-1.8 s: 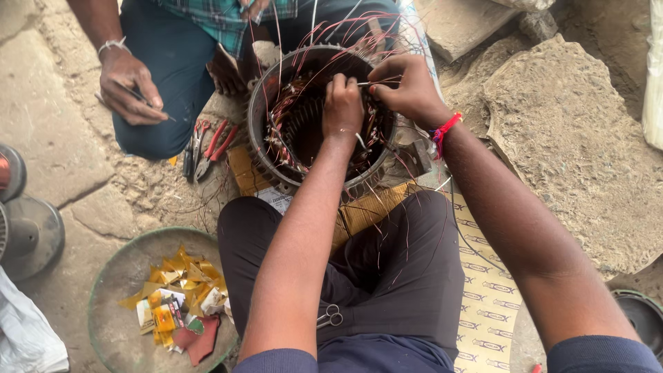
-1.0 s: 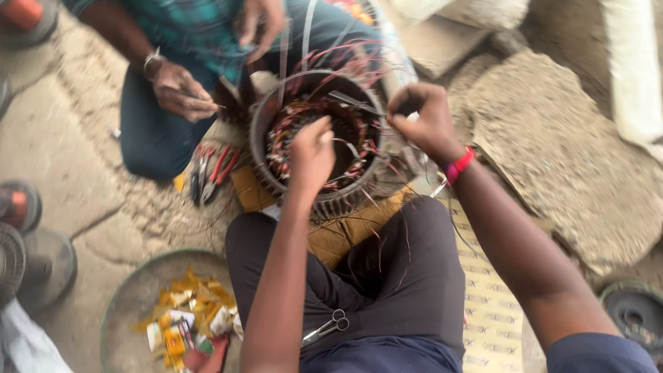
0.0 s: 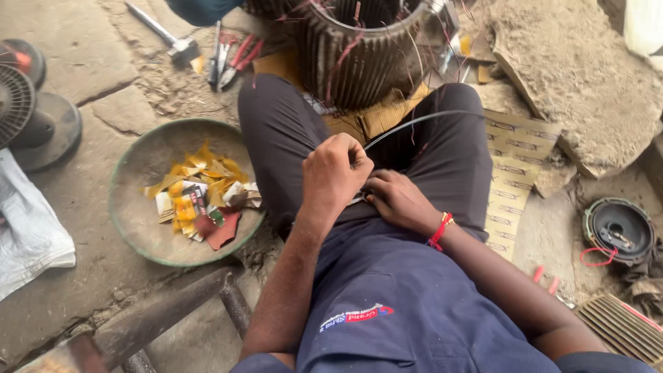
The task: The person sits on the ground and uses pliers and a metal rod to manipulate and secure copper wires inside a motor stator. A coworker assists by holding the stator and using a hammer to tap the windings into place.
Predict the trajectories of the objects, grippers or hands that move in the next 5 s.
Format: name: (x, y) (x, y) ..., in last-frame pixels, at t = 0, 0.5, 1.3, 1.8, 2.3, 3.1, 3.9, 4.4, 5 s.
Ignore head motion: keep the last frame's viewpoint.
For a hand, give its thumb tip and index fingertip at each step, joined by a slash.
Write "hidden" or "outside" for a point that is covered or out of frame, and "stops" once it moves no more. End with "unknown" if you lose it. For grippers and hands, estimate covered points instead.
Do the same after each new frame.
steel scissors: (357, 199) (388, 200) (387, 166) (366, 157) (363, 168) (357, 165) stops
long black insulation sleeve: (420, 119) (408, 124) (402, 86) (399, 84) (398, 112) stops
short black sleeve piece: hidden hidden hidden hidden (334, 119) hidden outside outside outside
left hand: (360, 154)/(354, 155) (350, 149)/(351, 154) (347, 113)/(349, 120) (339, 119)/(342, 125) (332, 120)/(333, 123) (456, 30)/(459, 16) outside outside outside
right hand: (367, 204)/(364, 191) (422, 200)/(419, 196) (402, 174)/(397, 183) (387, 165)/(395, 170) (385, 180)/(398, 180) (414, 67)/(418, 48) outside outside outside

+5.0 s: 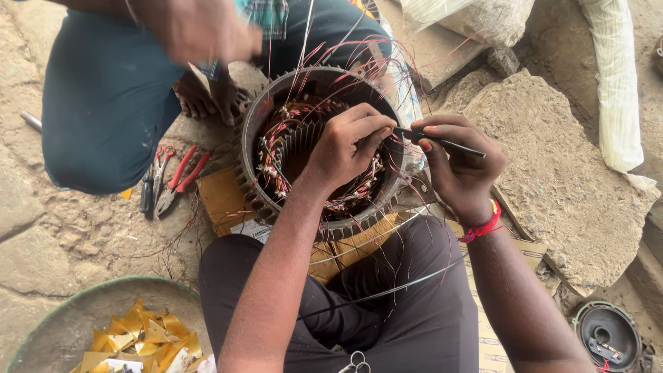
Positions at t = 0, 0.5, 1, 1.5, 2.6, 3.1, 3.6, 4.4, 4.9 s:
long black insulation sleeve: (394, 289) (394, 289) (394, 289) (394, 289) (394, 289) (394, 289) (394, 289) (394, 289) (426, 314)
short black sleeve piece: (441, 141) (436, 141) (388, 120) (375, 113) (358, 120) hidden hidden hidden hidden
twisted copper wire lead: (396, 130) (392, 128) (355, 115) (359, 113) (380, 119) (351, 100) (359, 105) hidden hidden
left hand: (390, 129)/(393, 125) (389, 129)/(392, 125) (347, 126)/(354, 109) (347, 129)/(350, 119) (356, 121)/(360, 102) (358, 106)/(352, 103) (351, 111)/(353, 102) (305, 122)/(300, 122) (336, 218)/(343, 197)
right hand: (424, 137)/(426, 131) (419, 135)/(422, 132) (381, 122)/(379, 118) (367, 115)/(370, 115) (363, 123)/(355, 103) unknown

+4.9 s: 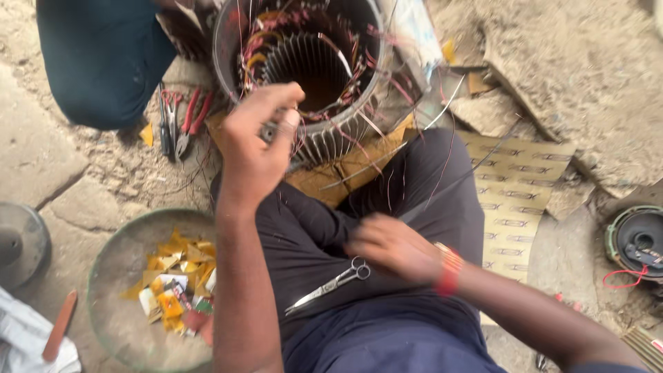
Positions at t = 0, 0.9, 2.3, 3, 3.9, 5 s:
steel scissors: (331, 285) (331, 285) (331, 285) (331, 285) (331, 285) (347, 255)
long black insulation sleeve: (420, 209) (387, 39) (378, 38) (372, 31) (393, 200) (385, 196)
twisted copper wire lead: hidden (366, 61) (362, 53) (359, 49) hidden hidden
left hand: (296, 106)/(300, 83) (351, 70)/(354, 64) (354, 67)/(359, 61) (354, 65)/(356, 66) (355, 220)/(350, 209) (304, 266)/(304, 268)
right hand: (369, 260)/(353, 249) (385, 30)/(389, 42) (369, 43)/(359, 34) (361, 39)/(357, 34) (378, 212)/(365, 205) (378, 257)/(373, 250)

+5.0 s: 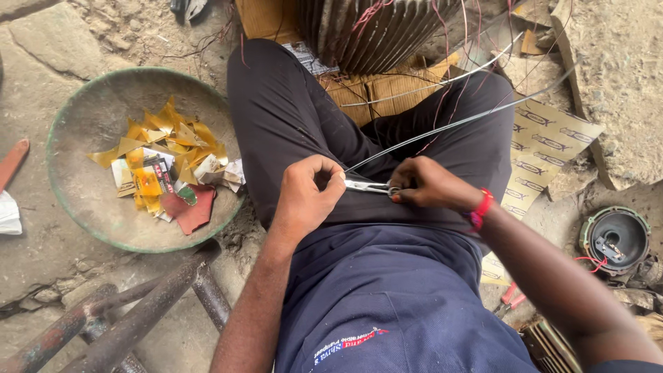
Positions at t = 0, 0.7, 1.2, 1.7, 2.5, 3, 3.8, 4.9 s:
steel scissors: (368, 188) (502, 224) (401, 219) (394, 217) (386, 213) (353, 253) (277, 204) (277, 204)
long black insulation sleeve: (466, 121) (470, 123) (468, 117) (473, 118) (596, 68) stops
short black sleeve piece: hidden hidden hidden hidden (373, 183) hidden hidden outside
left hand: (341, 175)/(340, 178) (357, 179)/(355, 183) (368, 182)/(367, 185) (372, 185)/(373, 186) (373, 187)/(375, 187) (367, 220)/(368, 225) (533, 187)/(531, 185) outside
right hand: (400, 198)/(395, 190) (486, 275)/(486, 274) (422, 272)/(433, 263) (414, 265)/(426, 258) (394, 256)/(419, 254) (382, 255)/(377, 253) (453, 181)/(464, 171) outside

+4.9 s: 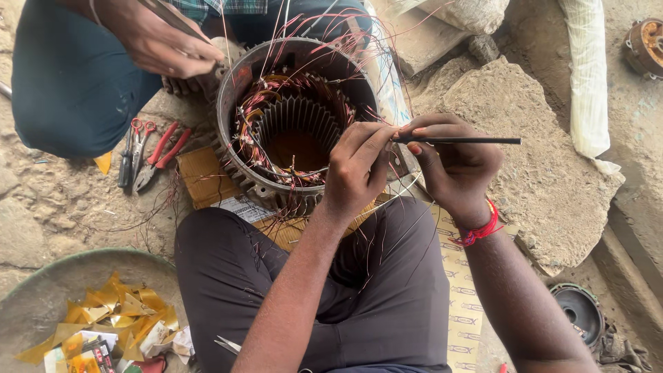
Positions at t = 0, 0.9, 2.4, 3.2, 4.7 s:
short black sleeve piece: (458, 140) (354, 132) (345, 117) (348, 108) (338, 98)
twisted copper wire lead: (395, 137) (357, 126) (343, 92) (350, 84) (358, 82)
left hand: (386, 140)/(394, 126) (350, 143)/(353, 133) (341, 137)/(342, 128) (352, 121)/(344, 119) (343, 112)/(331, 109)
right hand: (410, 141)/(415, 135) (359, 133)/(356, 126) (348, 110)/(345, 106) (359, 107)/(360, 96) (335, 91)/(329, 88)

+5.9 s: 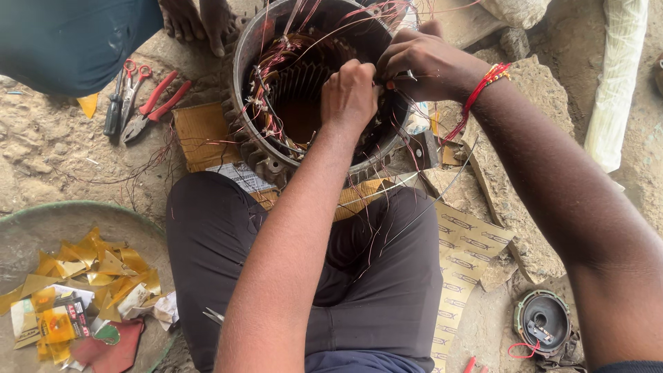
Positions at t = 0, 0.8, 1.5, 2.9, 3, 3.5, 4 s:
short black sleeve piece: (379, 83) (379, 82) (385, 78) (387, 71) (387, 69) stops
twisted copper wire lead: (402, 76) (394, 70) (395, 70) (393, 63) stops
left hand: (374, 87)/(367, 81) (374, 90)/(367, 84) (385, 85)/(380, 72) (389, 76)/(390, 73) (388, 75)/(389, 72) (383, 76)/(385, 69) (381, 73)/(385, 70)
right hand: (395, 90)/(391, 82) (393, 81)/(384, 83) (402, 83)/(395, 82) (394, 72)/(404, 34) (390, 68)/(392, 41) (391, 56)/(394, 60) (405, 59)/(405, 59)

